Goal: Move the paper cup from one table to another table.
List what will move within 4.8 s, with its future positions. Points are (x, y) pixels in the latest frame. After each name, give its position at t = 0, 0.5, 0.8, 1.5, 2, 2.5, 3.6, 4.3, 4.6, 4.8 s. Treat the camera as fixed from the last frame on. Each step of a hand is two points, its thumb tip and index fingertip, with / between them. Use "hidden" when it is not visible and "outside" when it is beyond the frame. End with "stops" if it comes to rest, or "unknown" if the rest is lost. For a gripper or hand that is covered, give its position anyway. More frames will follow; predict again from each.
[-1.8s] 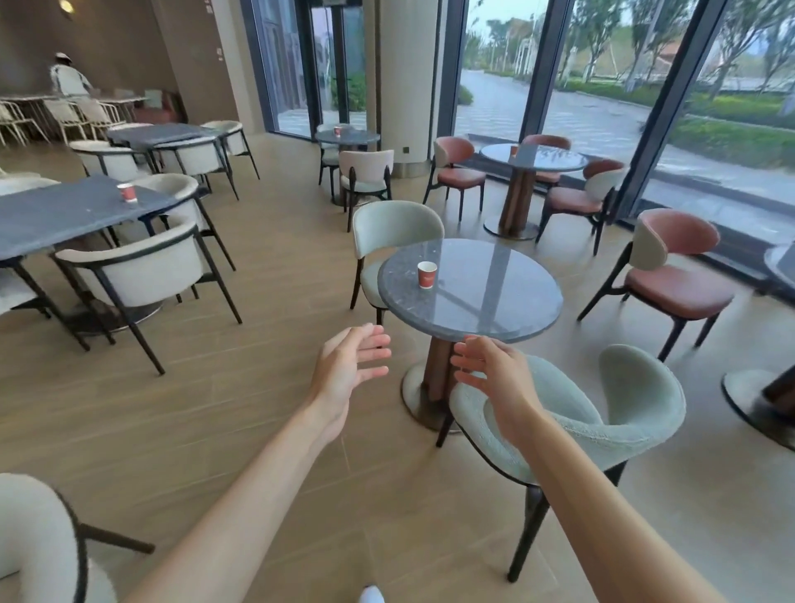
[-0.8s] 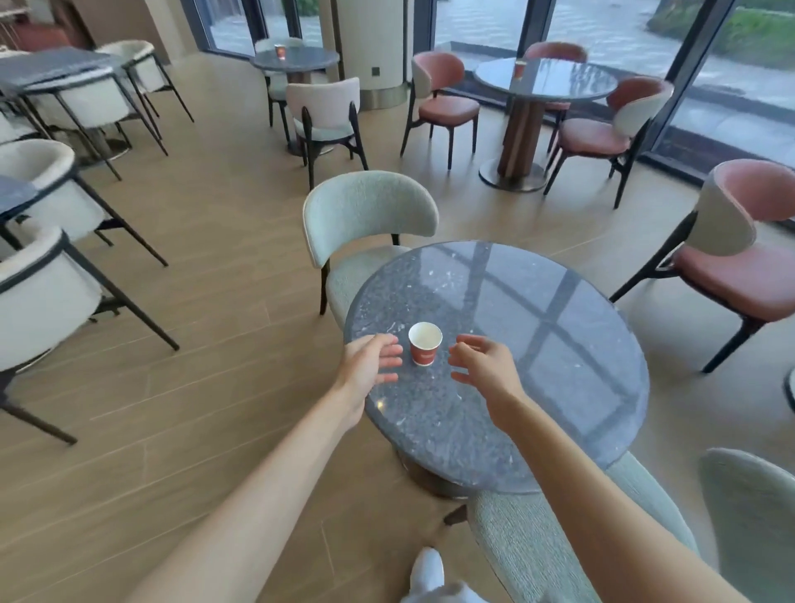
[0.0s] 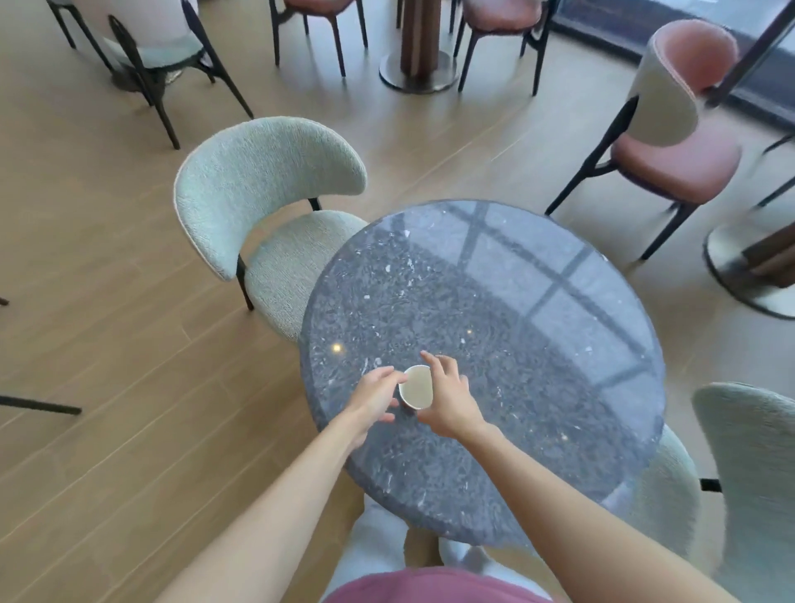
red paper cup: (417, 389) (448, 366) (574, 371) outside hidden hidden hidden hidden hidden hidden
left hand: (406, 374)/(402, 367) (438, 332)/(446, 335) (580, 344)/(589, 324) unknown
right hand: (416, 412)/(424, 354) (439, 363)/(472, 334) (589, 346)/(626, 334) unknown

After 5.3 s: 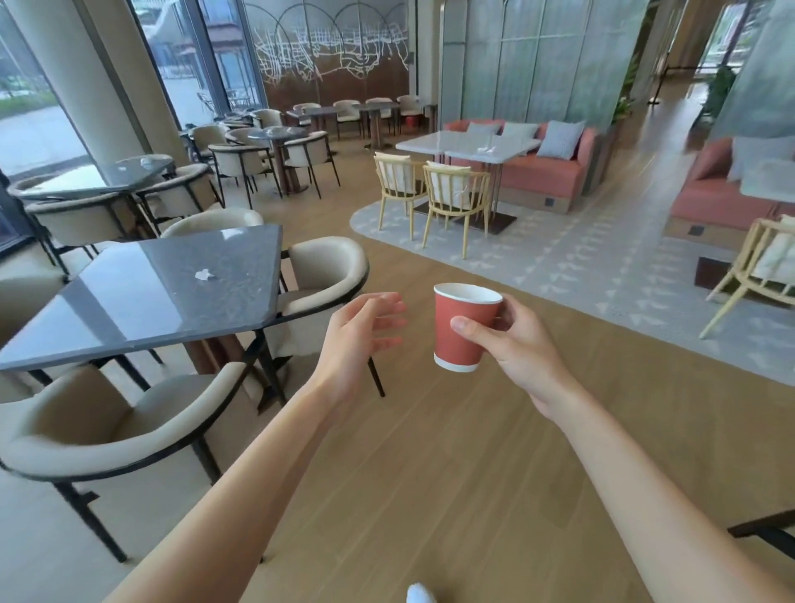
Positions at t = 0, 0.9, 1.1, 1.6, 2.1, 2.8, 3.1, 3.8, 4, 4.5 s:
red paper cup: (463, 327) (475, 173) (462, 156) (418, 144) (376, 122) (338, 115) (327, 116) (316, 108) stops
left hand: (380, 303)/(400, 301) (434, 168)/(442, 168) (427, 151)/(434, 151) (390, 139)/(395, 140) (351, 122)/(356, 121) (318, 113)/(322, 114) (309, 113)/(313, 114) (302, 105)/(305, 105) stops
right hand: (453, 321)/(466, 298) (470, 168)/(476, 164) (458, 152)/(463, 147) (415, 143)/(418, 139) (372, 117)/(377, 117) (336, 114)/(338, 109) (326, 115)/(328, 111) (313, 106)/(318, 105) stops

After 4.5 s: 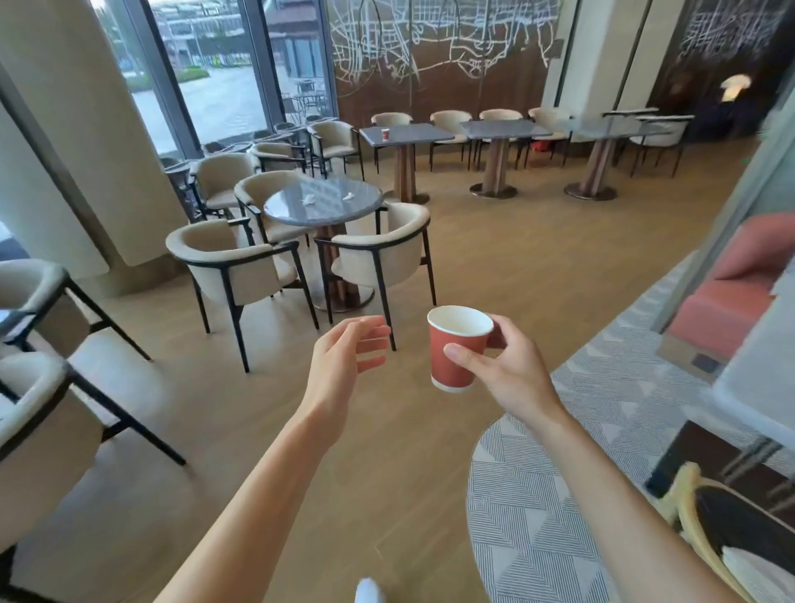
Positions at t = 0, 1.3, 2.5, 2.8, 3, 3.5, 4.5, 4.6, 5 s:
red paper cup: (456, 348) (477, 178) (478, 132) (474, 124) (467, 123) (450, 112) (415, 108) (409, 108) (394, 111)
left hand: (365, 327)/(387, 325) (445, 146)/(452, 149) (461, 112)/(466, 113) (462, 102)/(466, 104) (457, 103)/(460, 104) (441, 94)/(444, 95) (412, 94)/(413, 94) (406, 95)/(407, 96) (390, 98)/(391, 98)
right hand: (446, 351)/(467, 318) (471, 156)/(481, 149) (476, 115)/(482, 112) (474, 108)/(478, 105) (467, 108)/(470, 105) (449, 97)/(453, 96) (417, 96)/(417, 93) (411, 98)/(412, 94) (394, 100)/(395, 96)

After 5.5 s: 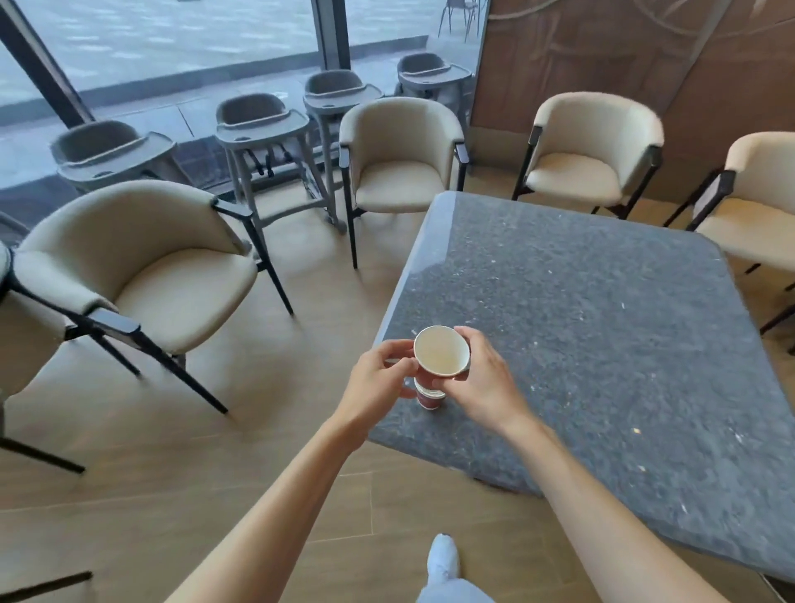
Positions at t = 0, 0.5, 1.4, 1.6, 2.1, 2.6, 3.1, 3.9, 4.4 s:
red paper cup: (440, 358) (434, 381) (435, 399) (435, 399) (435, 399) hidden hidden hidden hidden
left hand: (409, 364)/(420, 348) (415, 368)/(420, 362) (389, 344)/(394, 336) (354, 311)/(358, 302) (78, 434)/(94, 410) unknown
right hand: (423, 379)/(452, 331) (431, 386)/(447, 347) (402, 341)/(421, 316) (367, 300)/(379, 282) (146, 372)/(144, 360) unknown

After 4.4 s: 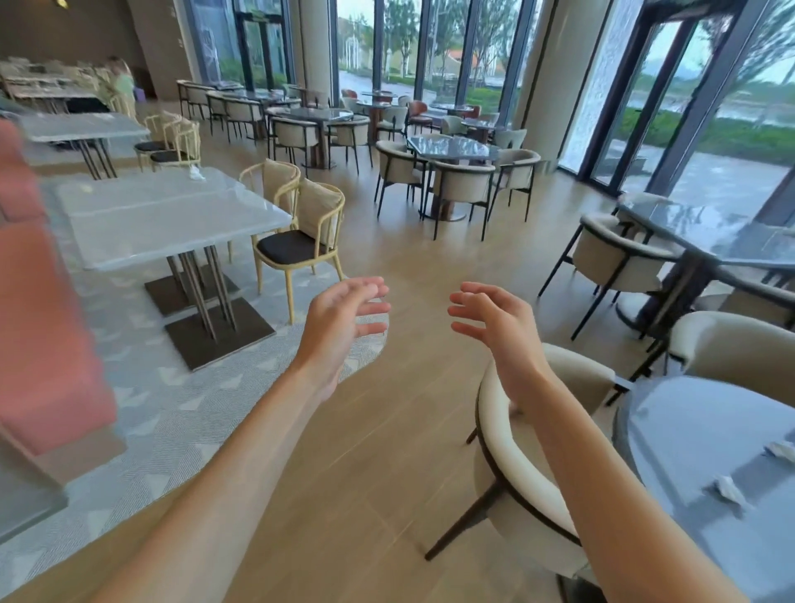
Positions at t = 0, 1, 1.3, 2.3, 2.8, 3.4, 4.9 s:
left hand: (369, 289)/(382, 288) (429, 153)/(435, 154) (429, 139)/(435, 140) (442, 108)/(446, 110) (428, 101)/(430, 103) (418, 85)/(420, 86) (380, 76)/(382, 76)
right hand: (468, 299)/(461, 289) (470, 165)/(468, 163) (464, 152)/(463, 152) (459, 116)/(458, 114) (442, 108)/(439, 108) (428, 89)/(426, 88) (389, 80)/(388, 79)

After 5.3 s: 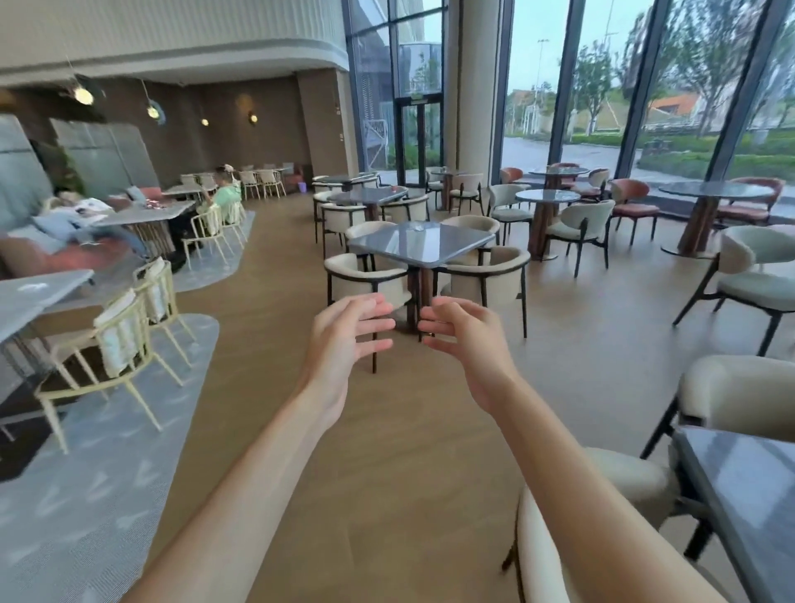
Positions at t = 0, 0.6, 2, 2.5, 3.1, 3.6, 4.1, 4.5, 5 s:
left hand: (369, 305)/(385, 303) (288, 230)/(297, 231) (302, 191)/(306, 192) (301, 185)/(305, 185) (296, 177)/(300, 177) (294, 167)/(297, 167) (310, 167)/(313, 168) (323, 163)/(326, 164) (346, 162)/(348, 163)
right hand: (438, 309)/(428, 309) (333, 240)/(329, 242) (326, 194)/(324, 194) (322, 186)/(320, 186) (318, 181)/(318, 182) (313, 171)/(313, 172) (327, 170)/(327, 171) (341, 166)/(340, 166) (360, 164)/(361, 164)

